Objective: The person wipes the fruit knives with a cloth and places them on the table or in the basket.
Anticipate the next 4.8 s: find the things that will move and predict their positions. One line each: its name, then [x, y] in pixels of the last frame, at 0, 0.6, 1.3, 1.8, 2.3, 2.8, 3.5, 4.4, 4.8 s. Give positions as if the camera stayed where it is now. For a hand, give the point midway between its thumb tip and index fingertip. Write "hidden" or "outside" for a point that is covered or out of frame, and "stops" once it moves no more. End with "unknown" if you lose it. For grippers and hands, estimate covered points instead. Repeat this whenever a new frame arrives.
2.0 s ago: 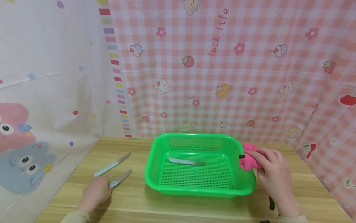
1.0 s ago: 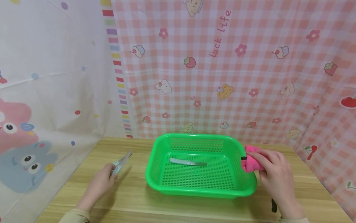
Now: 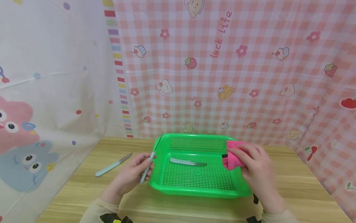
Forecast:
light blue fruit knife: [152, 155] [180, 162] [184, 162] [186, 163] [184, 160] [184, 160] [186, 162] [188, 165] [188, 166]
pink cloth with black trim: [236, 155] [206, 157] [210, 152] [221, 147] [226, 151] [224, 153] [211, 157] [221, 150] [227, 152]
left hand: [155, 156] [180, 161] [185, 160] [187, 161] [185, 159] [185, 159] [186, 160] [189, 163] [189, 163]
right hand: [233, 153] [198, 156] [198, 153] [207, 147] [217, 149] [214, 152] [196, 159] [207, 150] [214, 149]

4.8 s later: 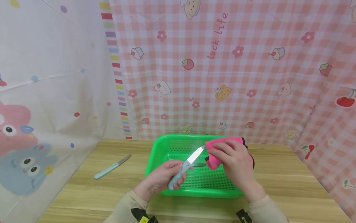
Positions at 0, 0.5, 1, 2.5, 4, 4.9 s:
light blue fruit knife: [186, 166] [182, 162] [184, 162] [185, 163] [180, 151] [185, 156]
pink cloth with black trim: [225, 152] [225, 156] [217, 156] [226, 153] [228, 159] [215, 159]
left hand: [187, 164] [183, 160] [185, 160] [187, 161] [179, 151] [183, 153]
right hand: [212, 149] [214, 155] [202, 158] [214, 149] [221, 156] [200, 160]

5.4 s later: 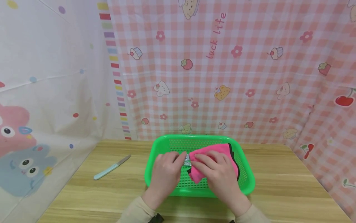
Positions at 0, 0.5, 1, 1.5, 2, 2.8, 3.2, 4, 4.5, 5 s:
pink cloth with black trim: [212, 160] [221, 158] [229, 157] [227, 160] [217, 162] [214, 163] [219, 161] [230, 157] [232, 157] [222, 159]
right hand: [195, 160] [206, 157] [218, 155] [214, 157] [203, 160] [198, 162] [204, 159] [219, 155] [221, 154] [210, 156]

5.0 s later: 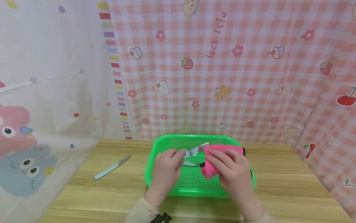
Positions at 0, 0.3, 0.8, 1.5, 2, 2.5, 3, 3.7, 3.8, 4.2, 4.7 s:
light blue fruit knife: [187, 154] [191, 156] [193, 157] [193, 158] [193, 153] [192, 144] [190, 141] [188, 149] [187, 150] [185, 153] [183, 157]
pink cloth with black trim: [222, 159] [216, 162] [217, 162] [228, 158] [235, 155] [242, 156] [247, 155] [256, 154] [257, 154] [269, 153] [273, 154]
left hand: [184, 153] [188, 154] [190, 154] [190, 155] [190, 153] [190, 144] [189, 141] [186, 149] [186, 149] [183, 152] [179, 155]
right hand: [211, 156] [201, 159] [201, 160] [215, 155] [230, 153] [240, 153] [246, 152] [253, 151] [254, 150] [266, 150] [269, 151]

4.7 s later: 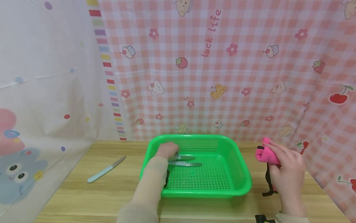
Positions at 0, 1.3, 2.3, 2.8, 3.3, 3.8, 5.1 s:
pink cloth with black trim: [268, 153] [266, 153] [260, 155] [259, 158] [252, 160] [243, 162] [228, 165]
left hand: [174, 155] [182, 143] [159, 146] [128, 152] [114, 157] [113, 161] [110, 170]
right hand: [265, 150] [262, 150] [256, 153] [255, 155] [247, 157] [239, 159] [225, 161]

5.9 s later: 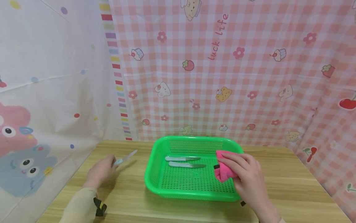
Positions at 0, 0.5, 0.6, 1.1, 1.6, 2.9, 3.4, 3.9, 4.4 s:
light blue fruit knife: [118, 163] [132, 150] [136, 148] [160, 150] [178, 156] [184, 167] [182, 165] [183, 164] [184, 163]
pink cloth with black trim: [228, 165] [224, 162] [224, 162] [220, 159] [207, 162] [213, 152] [219, 152] [213, 159] [205, 164]
left hand: [119, 163] [136, 150] [140, 150] [160, 152] [178, 156] [183, 164] [184, 162] [185, 161] [185, 159]
right hand: [226, 162] [219, 158] [218, 157] [213, 155] [200, 157] [208, 147] [215, 148] [203, 154] [195, 162]

